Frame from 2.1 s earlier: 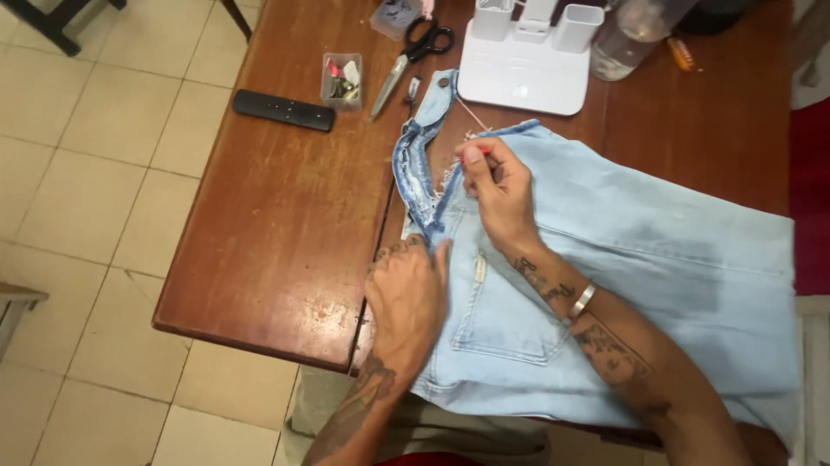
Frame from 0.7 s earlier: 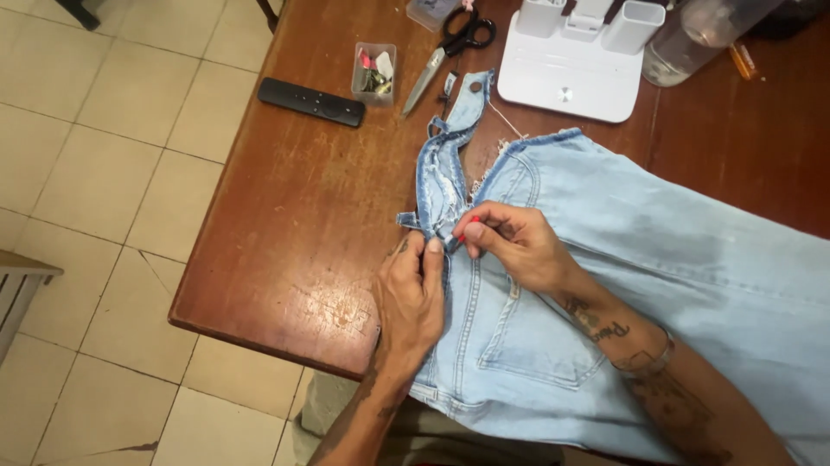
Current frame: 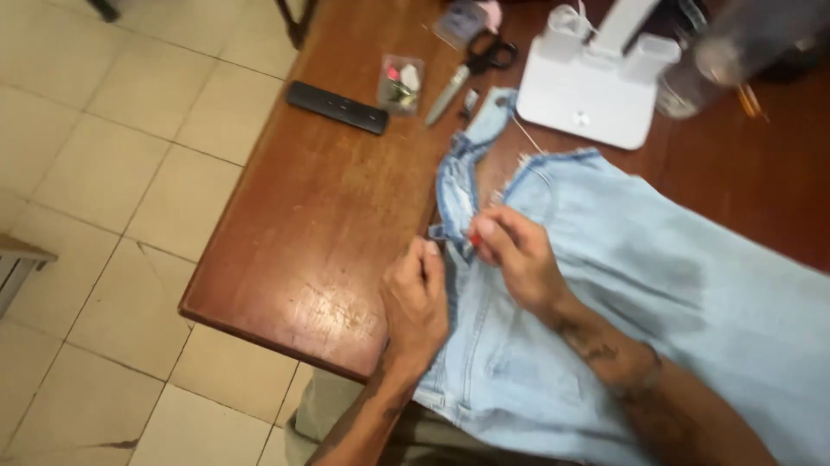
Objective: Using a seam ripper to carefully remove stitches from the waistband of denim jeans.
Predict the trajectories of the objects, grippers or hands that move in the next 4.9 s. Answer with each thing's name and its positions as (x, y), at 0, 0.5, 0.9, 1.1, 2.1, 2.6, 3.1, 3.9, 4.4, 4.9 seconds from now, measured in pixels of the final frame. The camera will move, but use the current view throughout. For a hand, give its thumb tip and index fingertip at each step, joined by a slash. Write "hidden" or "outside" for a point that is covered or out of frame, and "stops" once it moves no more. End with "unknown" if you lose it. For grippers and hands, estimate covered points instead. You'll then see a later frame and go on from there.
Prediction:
light blue denim jeans: (632, 324) (636, 312) (635, 315) (636, 316) (638, 314) (647, 319) (647, 313) (642, 313) stops
red seam ripper: (476, 238) (488, 232) (479, 237) (479, 238) (469, 248) (513, 204) (481, 241) (476, 245) (479, 244) (498, 222)
left hand: (439, 241)/(441, 264) (461, 241)/(451, 262) (451, 238)/(443, 268) (450, 238)/(443, 268) (423, 236)/(425, 267) (491, 264)/(461, 268) (454, 252)/(450, 275) stops
right hand: (487, 215)/(472, 224) (496, 214)/(483, 225) (485, 219)/(470, 233) (484, 220)/(472, 235) (475, 228)/(464, 243) (526, 179)/(509, 195) (488, 222)/(475, 240) (484, 224)/(471, 241) (483, 228)/(472, 247) (472, 245)/(469, 265)

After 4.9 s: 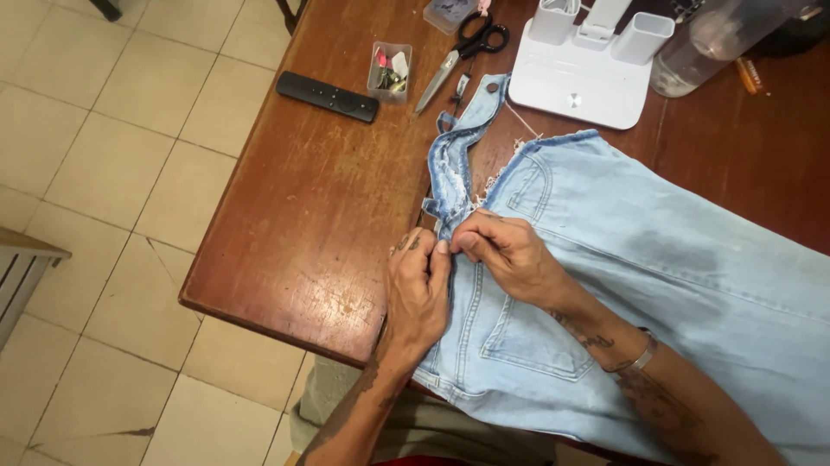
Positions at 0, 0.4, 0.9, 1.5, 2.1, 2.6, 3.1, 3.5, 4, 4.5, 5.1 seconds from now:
light blue denim jeans: (629, 295) (628, 297) (639, 300) (637, 296) (635, 296) (643, 303) (643, 292) (639, 297) (646, 293) (638, 284) (642, 286)
red seam ripper: (487, 209) (502, 191) (476, 224) (469, 229) (470, 236) (517, 188) (586, 176) (534, 174) (494, 216) (490, 219) (483, 227)
left hand: (441, 240)/(439, 267) (454, 239)/(440, 260) (456, 244)/(447, 268) (445, 243)/(438, 273) (441, 244)/(437, 272) (485, 258)/(449, 270) (473, 288)/(426, 281) (481, 221)/(448, 231) (449, 214)/(447, 246) (451, 217)/(452, 244) (457, 216)/(454, 246)
right hand: (460, 233)/(459, 252) (520, 170)/(499, 188) (490, 210)/(474, 220) (473, 217)/(465, 236) (459, 235)/(462, 256) (502, 184)/(493, 183) (561, 180)/(560, 166) (529, 177)/(522, 170) (491, 215)/(475, 217) (492, 214)/(479, 218) (479, 216)/(473, 223)

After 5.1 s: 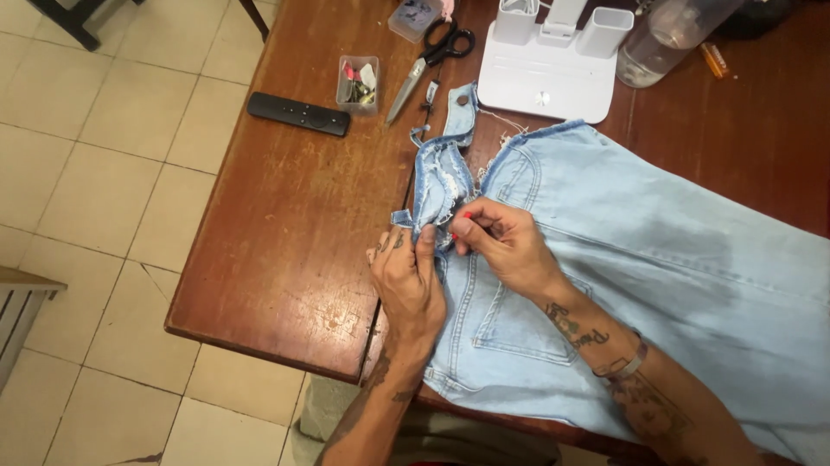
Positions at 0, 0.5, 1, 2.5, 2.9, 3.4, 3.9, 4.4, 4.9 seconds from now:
red seam ripper: (458, 232) (447, 249) (476, 210) (450, 251) (444, 256) (439, 265) (499, 188) (499, 217) (475, 228)
left hand: (428, 224)/(429, 253) (429, 224)/(429, 256) (430, 236)/(412, 267) (416, 251)/(419, 289) (421, 250)/(421, 284) (400, 250)/(406, 283) (477, 282)/(440, 292) (459, 254)/(439, 270) (430, 258)/(429, 277)
right hand: (453, 221)/(449, 228) (445, 229)/(441, 247) (480, 189)/(467, 206) (449, 239)/(440, 251) (445, 239)/(437, 257) (436, 251)/(434, 272) (505, 176)/(493, 184) (505, 214)/(490, 210) (480, 226)/(467, 229)

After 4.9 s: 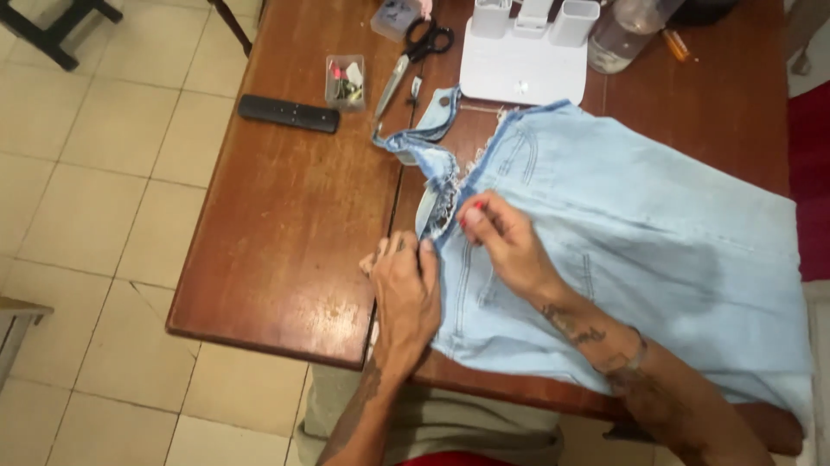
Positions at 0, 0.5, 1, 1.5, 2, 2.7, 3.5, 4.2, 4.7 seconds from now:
red seam ripper: (468, 214) (463, 227) (448, 237) (472, 203) (464, 229) (444, 249) (444, 238) (440, 238) (437, 240)
left hand: (427, 244)/(427, 264) (423, 240)/(425, 267) (424, 239)/(424, 263) (462, 263)/(430, 274) (442, 255)/(432, 263) (418, 256)/(418, 284) (424, 248)/(423, 273) (412, 251)/(411, 281) (413, 251)/(411, 283)
right hand: (474, 212)/(461, 215) (455, 230)/(446, 233) (446, 232)/(442, 252) (479, 192)/(466, 204) (471, 209)/(455, 225) (448, 235)/(439, 251) (443, 231)/(439, 238) (442, 216)/(435, 234) (435, 223)/(434, 241)

